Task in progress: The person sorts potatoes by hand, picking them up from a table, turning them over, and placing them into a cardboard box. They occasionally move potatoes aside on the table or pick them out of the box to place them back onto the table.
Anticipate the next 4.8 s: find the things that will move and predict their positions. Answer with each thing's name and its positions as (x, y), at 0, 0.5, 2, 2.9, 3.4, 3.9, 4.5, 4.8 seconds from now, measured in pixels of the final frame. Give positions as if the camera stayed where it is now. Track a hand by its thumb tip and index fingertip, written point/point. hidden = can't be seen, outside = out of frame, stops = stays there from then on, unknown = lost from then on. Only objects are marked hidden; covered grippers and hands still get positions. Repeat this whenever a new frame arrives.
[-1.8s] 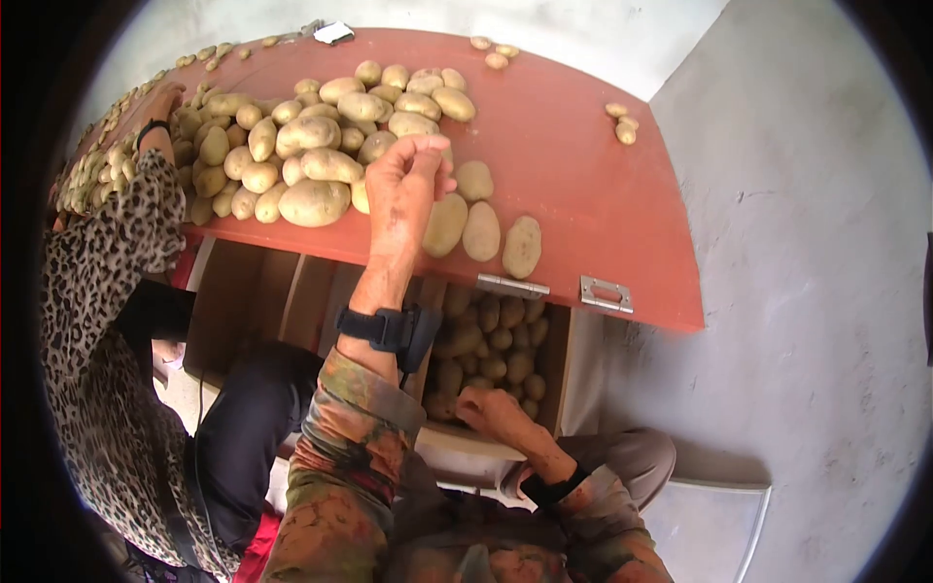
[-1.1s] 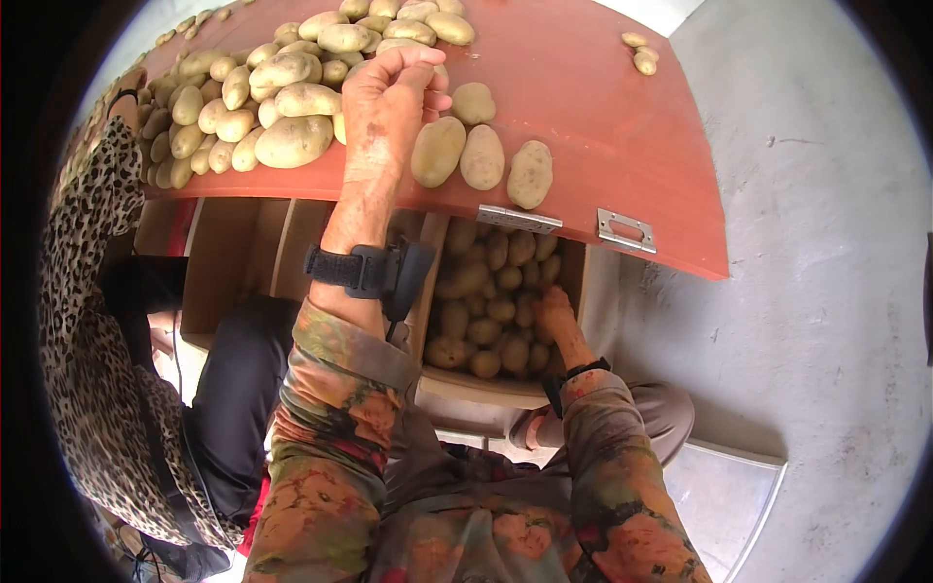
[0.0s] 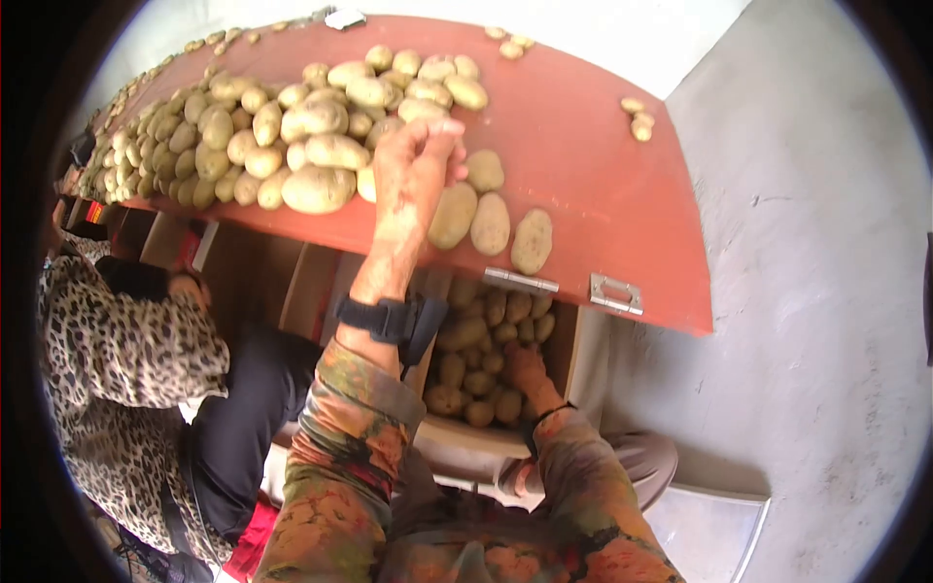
rounded tan potato: (513, 370) (497, 387) (488, 131) (471, 133) stops
left hand: (447, 135)/(460, 131) (422, 126)/(435, 120) (409, 117)/(422, 113) (426, 124)/(439, 121) (432, 132)/(441, 126) (420, 128)/(429, 128) (409, 139)/(421, 135) (406, 137)/(417, 133)
right hand: (503, 366)/(509, 348) (516, 400)/(486, 368) (485, 129)/(508, 115) (516, 272)/(505, 258) (491, 351)/(490, 332) (449, 330)/(443, 319) (448, 338)/(451, 320) (459, 356)/(457, 335)

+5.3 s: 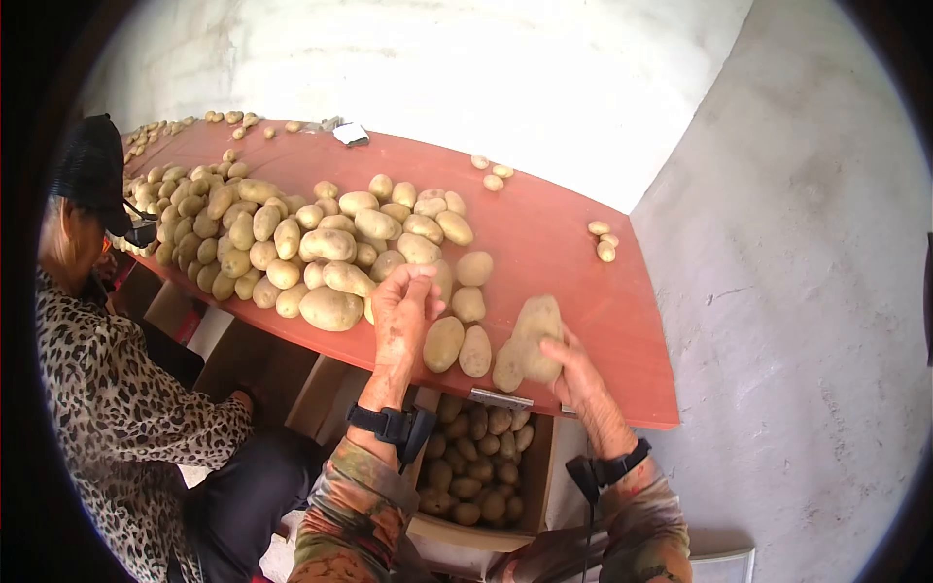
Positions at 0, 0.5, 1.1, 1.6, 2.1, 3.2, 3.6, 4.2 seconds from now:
large oblong potato: (538, 335) (518, 297) (514, 291) stops
pinkish spotted potato: (434, 501) (434, 501) (434, 501) (434, 501) (434, 501) (434, 501) (443, 490) (459, 492)
left hand: (427, 276)/(436, 272) (423, 275)/(433, 269) (427, 276)/(439, 272) (429, 279)/(440, 275) (439, 284)/(448, 277) (454, 292)/(464, 287) (457, 291)/(463, 290) (445, 286)/(455, 283)
right hand: (546, 341)/(530, 315) (510, 287)/(517, 284) (512, 302)/(527, 286) (502, 299)/(519, 286) (511, 439)/(503, 428) (457, 491)/(446, 471) (439, 504)/(432, 483) (464, 507)/(453, 476)

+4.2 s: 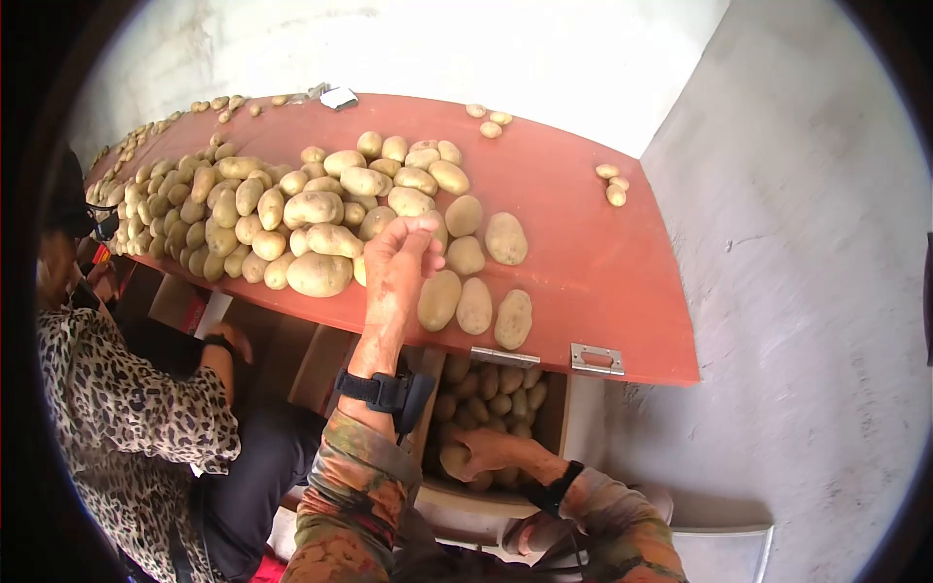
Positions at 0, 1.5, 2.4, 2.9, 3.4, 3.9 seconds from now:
pinkish spotted potato: (456, 461) (539, 240) stops
left hand: (426, 231)/(437, 226) (419, 227)/(432, 224) (430, 230)/(441, 226) (435, 233)/(447, 228) (443, 236)/(459, 245) (450, 235)/(466, 249)
right hand: (469, 476)/(457, 442) (536, 254)/(557, 225) (519, 428)/(521, 422) (519, 440)/(519, 433) (511, 466)/(510, 459) (490, 445)/(499, 416)

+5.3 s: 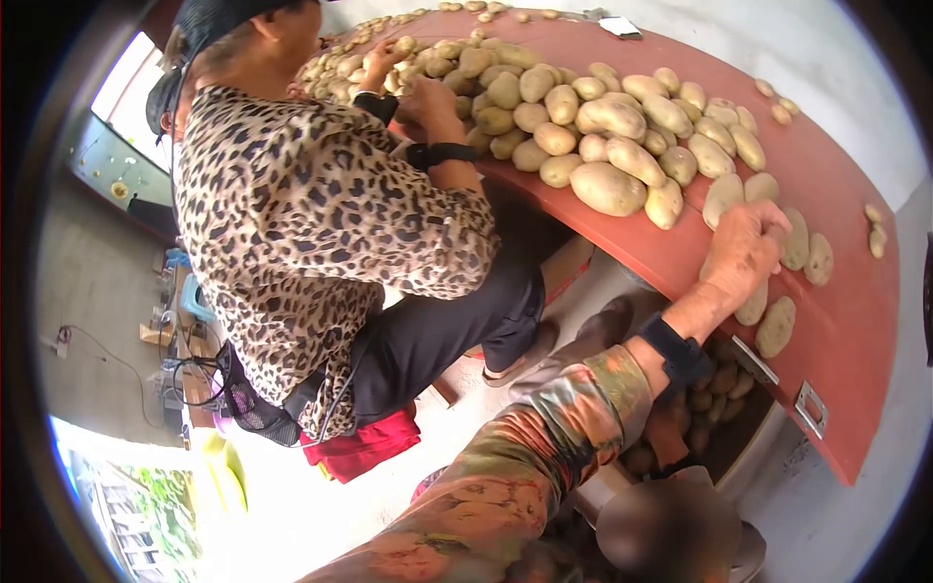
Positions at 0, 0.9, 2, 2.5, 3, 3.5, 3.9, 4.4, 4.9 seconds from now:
oval yellow potato: hidden hidden hidden (683, 444) (661, 463) (653, 471) (715, 422) (788, 349) (786, 347)
left hand: (775, 233)/(787, 237) (761, 203)/(771, 205) (753, 193)/(759, 198) (751, 199)/(759, 213) (759, 202)/(764, 216) (756, 191)/(762, 195) (746, 193)/(754, 196) (752, 207)/(759, 212) (754, 204)/(757, 219)
right hand: (620, 410)/(612, 399) (657, 448)/(658, 432) (832, 274)/(844, 260) (781, 347)/(785, 324) (667, 461)/(664, 446) (659, 462)/(657, 456) (714, 436)/(729, 398) (798, 343)/(801, 333) (750, 373)/(773, 351)

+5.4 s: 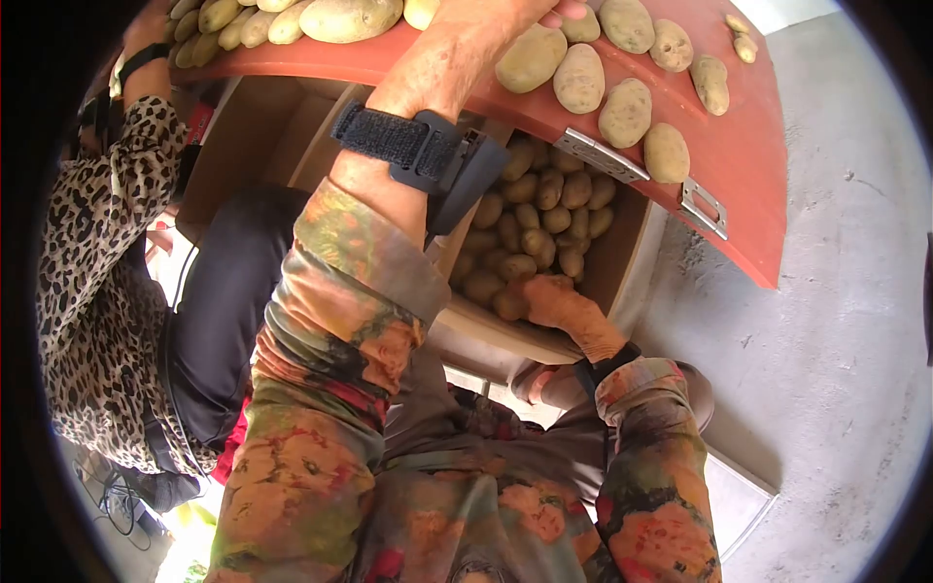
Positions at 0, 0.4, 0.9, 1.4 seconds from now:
plump yellow potato: (512, 303) (516, 309) (584, 245) (723, 170)
right hand: (530, 308)/(515, 292) (505, 313)/(500, 285) (585, 276)/(572, 210) (734, 169)/(736, 148)

